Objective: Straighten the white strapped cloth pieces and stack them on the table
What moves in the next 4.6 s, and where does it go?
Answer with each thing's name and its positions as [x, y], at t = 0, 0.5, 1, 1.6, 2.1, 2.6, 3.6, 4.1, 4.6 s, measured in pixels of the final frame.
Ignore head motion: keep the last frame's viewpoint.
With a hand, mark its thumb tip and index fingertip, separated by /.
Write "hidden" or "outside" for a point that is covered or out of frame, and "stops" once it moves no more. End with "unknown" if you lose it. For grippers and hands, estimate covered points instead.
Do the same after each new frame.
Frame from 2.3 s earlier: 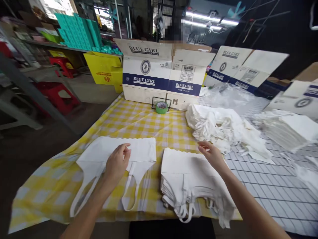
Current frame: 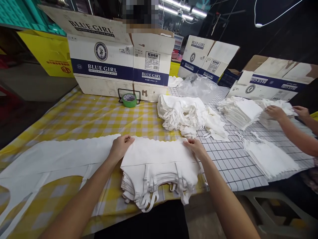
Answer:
white strapped cloth piece: [159, 158] [163, 138] [166, 121] [168, 117] [165, 176] [163, 184] [98, 186] [49, 188] [67, 163]
left hand: [135, 140]/[134, 142] [132, 120]/[131, 122] [125, 99]/[125, 102] [127, 90]/[130, 94] [116, 178]/[124, 173] [115, 214]/[125, 209] unknown
right hand: [184, 142]/[188, 146] [200, 127]/[197, 127] [211, 108]/[208, 110] [212, 102]/[210, 104] [210, 166]/[207, 168] [209, 189]/[206, 191] unknown

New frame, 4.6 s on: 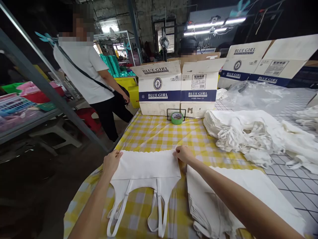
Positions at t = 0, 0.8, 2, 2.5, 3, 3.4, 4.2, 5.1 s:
left hand: [122, 152]/[122, 154] [124, 151]/[123, 153] [196, 165]/[189, 170] [192, 164]/[187, 164] [193, 162]/[192, 161] [196, 160]/[194, 161] [193, 165]/[191, 161] [210, 167]/[208, 159]
right hand: [176, 154]/[178, 156] [175, 152]/[176, 155] [268, 175]/[266, 174] [268, 174]/[263, 169] [268, 173]/[262, 172] [270, 173]/[264, 169] [206, 168]/[201, 159] [213, 164]/[212, 166]

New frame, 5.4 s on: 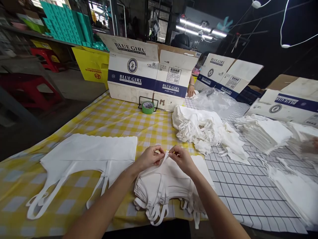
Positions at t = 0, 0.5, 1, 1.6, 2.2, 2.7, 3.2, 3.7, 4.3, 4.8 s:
white strapped cloth piece: [173, 173] [173, 172] [174, 171] [175, 171] [177, 170] stops
left hand: [166, 154]/[164, 156] [167, 153]/[165, 154] [164, 148]/[163, 151] [161, 152]/[162, 150] [158, 153]/[158, 154] [157, 153]/[158, 155] [157, 153]/[157, 154] [157, 153]/[157, 154] [160, 151]/[161, 153] [158, 149]/[158, 149]
right hand: [170, 154]/[170, 156] [171, 153]/[172, 155] [166, 150]/[166, 154] [163, 153]/[162, 154] [162, 153]/[161, 155] [162, 155]/[162, 155] [162, 155]/[161, 156] [162, 153]/[161, 155] stops

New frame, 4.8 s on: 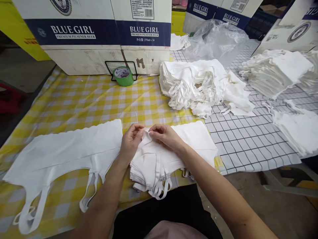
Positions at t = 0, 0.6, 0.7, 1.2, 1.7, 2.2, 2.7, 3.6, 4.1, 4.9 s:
white strapped cloth piece: [171, 147] [173, 147] [173, 146] [167, 145] [166, 144] [164, 142] [163, 145] [166, 146] [175, 148] [178, 124]
left hand: [143, 131]/[144, 130] [151, 137]/[147, 138] [150, 136]/[147, 137] [141, 129]/[139, 128] [133, 128]/[131, 127] [133, 127]/[132, 128] [130, 127]/[132, 132] [137, 131]/[136, 131] [133, 123]/[133, 117] [56, 60]/[89, 69]
right hand: [151, 133]/[150, 134] [154, 128]/[153, 128] [153, 129]/[152, 129] [172, 120]/[168, 115] [202, 124]/[202, 122] [198, 123]/[199, 122] [197, 123]/[197, 125] [200, 124]/[198, 127] [218, 122]/[218, 125] [284, 60]/[271, 78]

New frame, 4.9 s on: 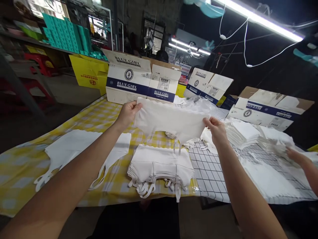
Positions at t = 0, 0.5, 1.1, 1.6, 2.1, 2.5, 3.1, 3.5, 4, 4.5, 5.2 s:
white strapped cloth piece: [169, 123] [142, 117] [19, 118] [84, 149] [92, 146] [89, 142] stops
white strapped cloth piece: [161, 161] [161, 161] [161, 161] [161, 161] [161, 161] [161, 161] [161, 161] [161, 161] [161, 158] [164, 154] [174, 120]
left hand: [143, 104]/[145, 106] [111, 102]/[113, 102] unknown
right hand: [205, 118]/[205, 123] [185, 112]/[186, 118] [129, 112]/[132, 118] [123, 140]/[128, 142] [128, 139]/[130, 141] [136, 136]/[138, 132] [188, 154]/[188, 155] [186, 150]/[185, 149] [186, 151]/[187, 151] [187, 147]/[192, 153] [204, 117]/[204, 120]

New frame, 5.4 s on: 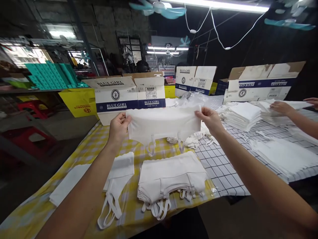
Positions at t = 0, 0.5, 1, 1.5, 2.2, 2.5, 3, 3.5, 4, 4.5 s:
white strapped cloth piece: [164, 125] [165, 128] [162, 133] [159, 138] [165, 143] [166, 136] [174, 182] [173, 184] [119, 162] [74, 203]
left hand: [133, 117]/[131, 117] [131, 118]/[130, 117] [129, 124]/[130, 125] [128, 128]/[128, 128] [138, 133]/[139, 133] [137, 126]/[137, 128] [137, 196]/[141, 192] [138, 203]/[143, 201] [64, 167]/[64, 164] [33, 189]/[34, 190]
right hand: [197, 112]/[198, 115] [199, 111]/[198, 114] [199, 116]/[198, 119] [195, 122]/[198, 123] [197, 125]/[199, 129] [199, 120]/[202, 124] [212, 174]/[216, 177] [215, 176]/[218, 179] [180, 146]/[179, 141] [122, 166]/[129, 166]

